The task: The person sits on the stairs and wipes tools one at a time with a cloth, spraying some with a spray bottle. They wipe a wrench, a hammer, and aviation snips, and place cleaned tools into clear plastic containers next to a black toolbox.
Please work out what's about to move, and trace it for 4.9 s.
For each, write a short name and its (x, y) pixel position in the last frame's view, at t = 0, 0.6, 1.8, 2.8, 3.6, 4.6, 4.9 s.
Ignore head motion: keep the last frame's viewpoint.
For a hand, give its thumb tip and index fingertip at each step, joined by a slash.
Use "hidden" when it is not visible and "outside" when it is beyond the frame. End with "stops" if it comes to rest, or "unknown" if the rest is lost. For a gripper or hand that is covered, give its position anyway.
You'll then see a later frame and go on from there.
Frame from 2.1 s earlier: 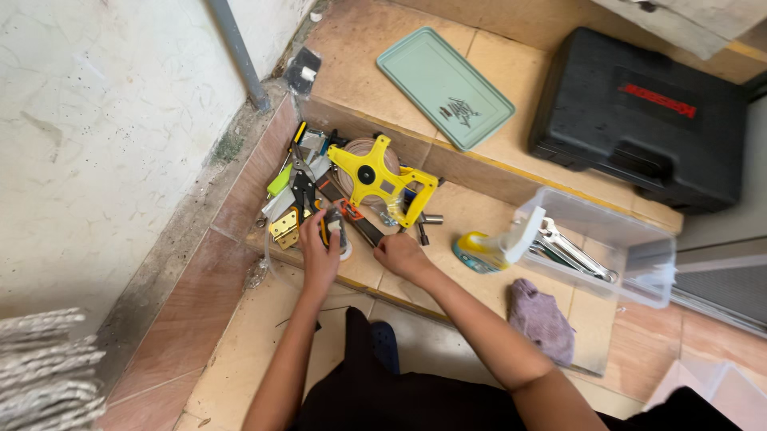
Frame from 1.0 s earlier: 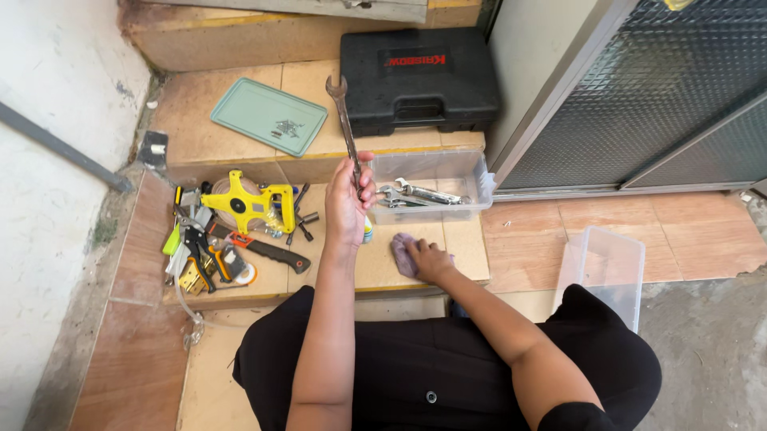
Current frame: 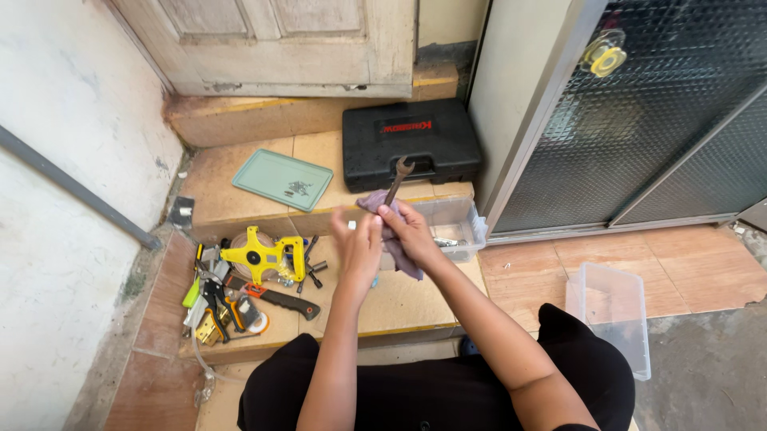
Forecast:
steel combination wrench: (392, 192) (393, 191) (419, 193) (398, 167) (412, 191) (401, 168) (344, 196)
purple cloth: (391, 230) (404, 229) (430, 228) (405, 202) (425, 180) (393, 212) (385, 246)
left hand: (377, 215)/(377, 211) outside outside (396, 203)/(400, 206) (400, 213)/(408, 214) (371, 218)/(371, 209) (349, 203)/(363, 199)
right hand: (385, 209)/(375, 203) (390, 198)/(383, 201) (417, 195)/(409, 197) (404, 174)/(400, 174) (431, 156)/(422, 160) (384, 196)/(379, 199) (358, 234)/(360, 234)

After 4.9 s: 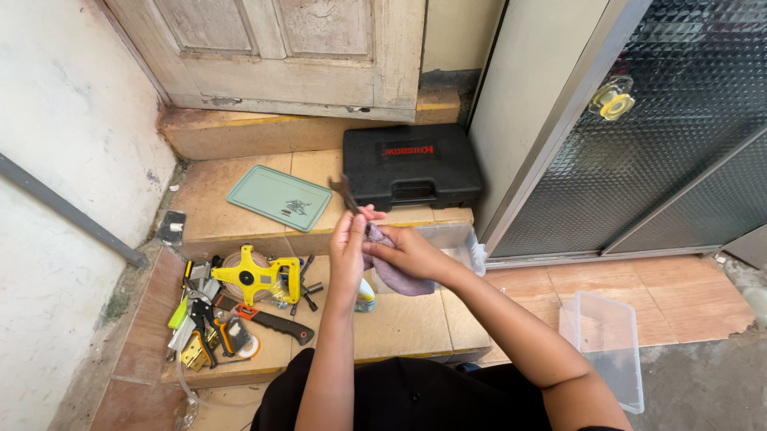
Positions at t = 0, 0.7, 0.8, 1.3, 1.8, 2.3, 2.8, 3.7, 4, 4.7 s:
steel combination wrench: (354, 208) (380, 218) (382, 222) (393, 206) (400, 187) (330, 218) (266, 216) (380, 218) (384, 208) (394, 218)
purple cloth: (395, 263) (391, 224) (401, 221) (398, 245) (391, 240) (385, 276) (415, 255) (440, 202) (406, 239) (421, 211)
left hand: (359, 216)/(373, 212) (379, 235)/(390, 231) (385, 232)/(395, 228) (383, 236)/(396, 241) (377, 238)/(387, 240) (330, 216)/(343, 215) (269, 217)/(284, 218) (374, 235)/(384, 214) (386, 240)/(386, 218) (396, 236)/(394, 219)
right hand: (367, 248)/(368, 248) (396, 192)/(385, 192) (393, 195)/(387, 191) (396, 212)/(384, 219) (385, 213)/(376, 218) (357, 258)/(358, 256) (388, 237)/(386, 234) (449, 172)/(446, 162) (405, 226)/(400, 213) (424, 191)/(427, 180)

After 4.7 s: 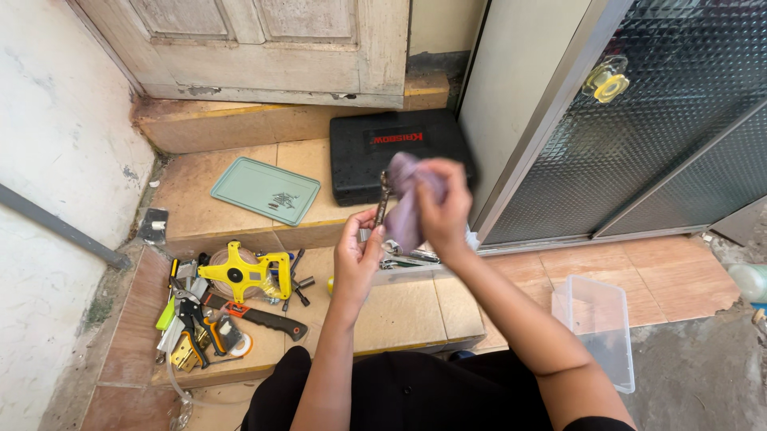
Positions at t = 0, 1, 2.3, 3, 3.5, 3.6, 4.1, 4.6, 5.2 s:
steel combination wrench: (381, 210) (355, 203) (395, 174) (352, 210) (377, 216) (354, 215) (392, 177) (421, 255) (352, 229)
purple cloth: (409, 201) (361, 228) (380, 253) (335, 236) (334, 234) (351, 234) (351, 234) (325, 238) (373, 237)
left hand: (384, 228)/(381, 210) (352, 217)/(359, 198) (370, 223)/(368, 212) (300, 220)/(314, 203) (301, 219)/(318, 203) (313, 214)/(327, 200) (319, 213)/(330, 199) (291, 218)/(288, 195) (339, 212)/(355, 221)
right hand: (411, 181)/(413, 169) (368, 217)/(363, 197) (383, 197)/(366, 192) (391, 236)/(364, 206) (399, 237)/(391, 223) (378, 230)/(377, 227) (414, 214)/(420, 207) (432, 263)/(430, 252) (385, 270)/(379, 221)

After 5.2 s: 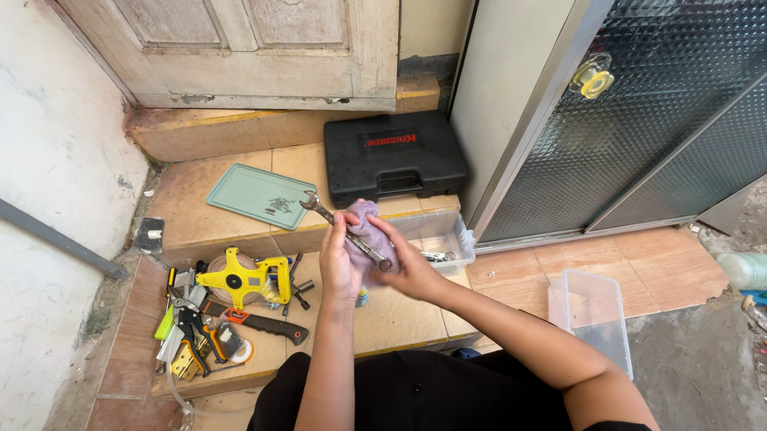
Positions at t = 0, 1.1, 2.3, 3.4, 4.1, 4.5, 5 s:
steel combination wrench: (346, 232) (379, 218) (406, 253) (403, 242) stops
purple cloth: (368, 239) (411, 311) stops
yellow open-reel tape measure: (244, 281) (244, 281) (244, 281) (242, 283) (203, 271) (184, 208) (192, 194)
left hand: (333, 216)/(349, 224) (376, 210)/(395, 206) (388, 268)/(389, 251) (144, 364)/(147, 352) (215, 339)/(216, 328) (235, 331)/(239, 323) (243, 327)/(245, 319)
right hand: (380, 271)/(373, 223) (410, 248)/(400, 230) (428, 265)/(417, 253) (272, 299)/(291, 261) (231, 265)/(231, 255) (217, 212)/(225, 204) (210, 216)/(202, 213)

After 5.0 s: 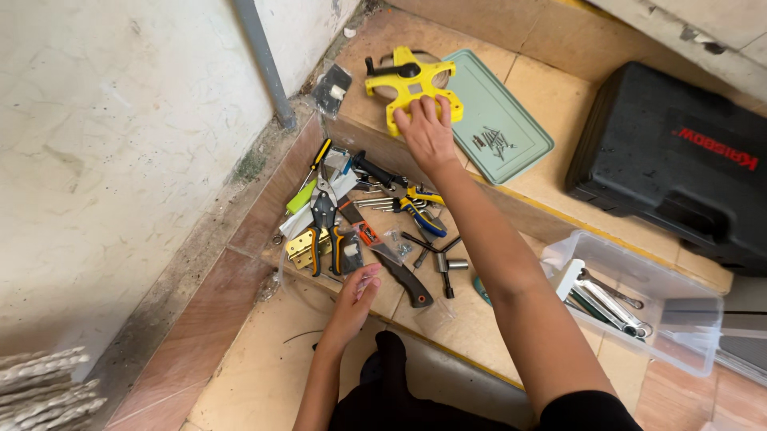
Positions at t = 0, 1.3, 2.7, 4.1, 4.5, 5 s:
yellow open-reel tape measure: (411, 87) (395, 96) stops
hammer with black handle and orange label: (383, 253) (383, 253) (383, 253) (383, 253) (390, 275) (403, 249)
yellow and blue pliers: (419, 207) (419, 207) (416, 211) (471, 242) (475, 236) (475, 236)
hex key set in black holder: (383, 204) (383, 204) (383, 204) (461, 226) (478, 269) (478, 269)
left hand: (377, 282)/(380, 268) (433, 306)/(438, 275) (399, 300)/(399, 276) (415, 233)/(425, 224) (410, 232)/(406, 216) (346, 253)/(326, 231)
right hand: (408, 125)/(402, 116) (498, 326)/(518, 273) (419, 245)/(428, 220) (475, 282)/(484, 260) (402, 305)/(408, 276) (434, 297)/(441, 265)

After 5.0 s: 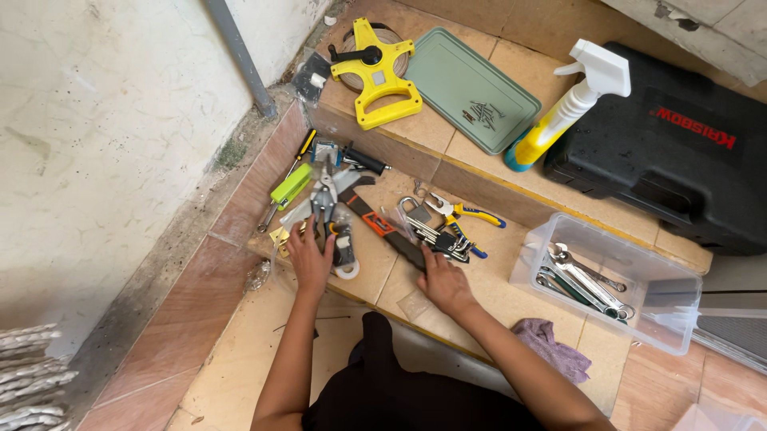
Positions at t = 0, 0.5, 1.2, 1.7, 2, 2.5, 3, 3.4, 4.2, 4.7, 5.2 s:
clear plastic container with wrenches: (608, 284) (608, 284) (608, 284) (608, 284) (608, 284) (608, 284) (608, 284) (608, 284) (602, 278) (629, 301) outside
orange and black aviation snips: (324, 206) (346, 211) (411, 194) (421, 206) (411, 211) stops
small blue and clear hardware packet: (325, 153) (325, 153) (325, 153) (329, 160) (334, 165) (336, 175) (333, 175) (333, 175) (333, 175) (333, 175) hidden
left hand: (334, 237)/(312, 215) (349, 249)/(327, 213) (399, 235)/(393, 216) (345, 174)/(311, 151) (342, 176)/(316, 149) (344, 191)/(325, 161) (438, 195)/(443, 163) (604, 243)/(619, 223) (534, 268)/(530, 246) (550, 263)/(574, 237) (686, 365)/(676, 331)
right hand: (422, 277)/(428, 245) (437, 278)/(441, 247) (435, 229)/(445, 211) (414, 245)/(418, 222) (412, 247)/(420, 220) (414, 251)/(423, 224) (551, 289)/(542, 276) (664, 334)/(658, 320) (671, 334)/(710, 313) (682, 366)/(693, 365) outside

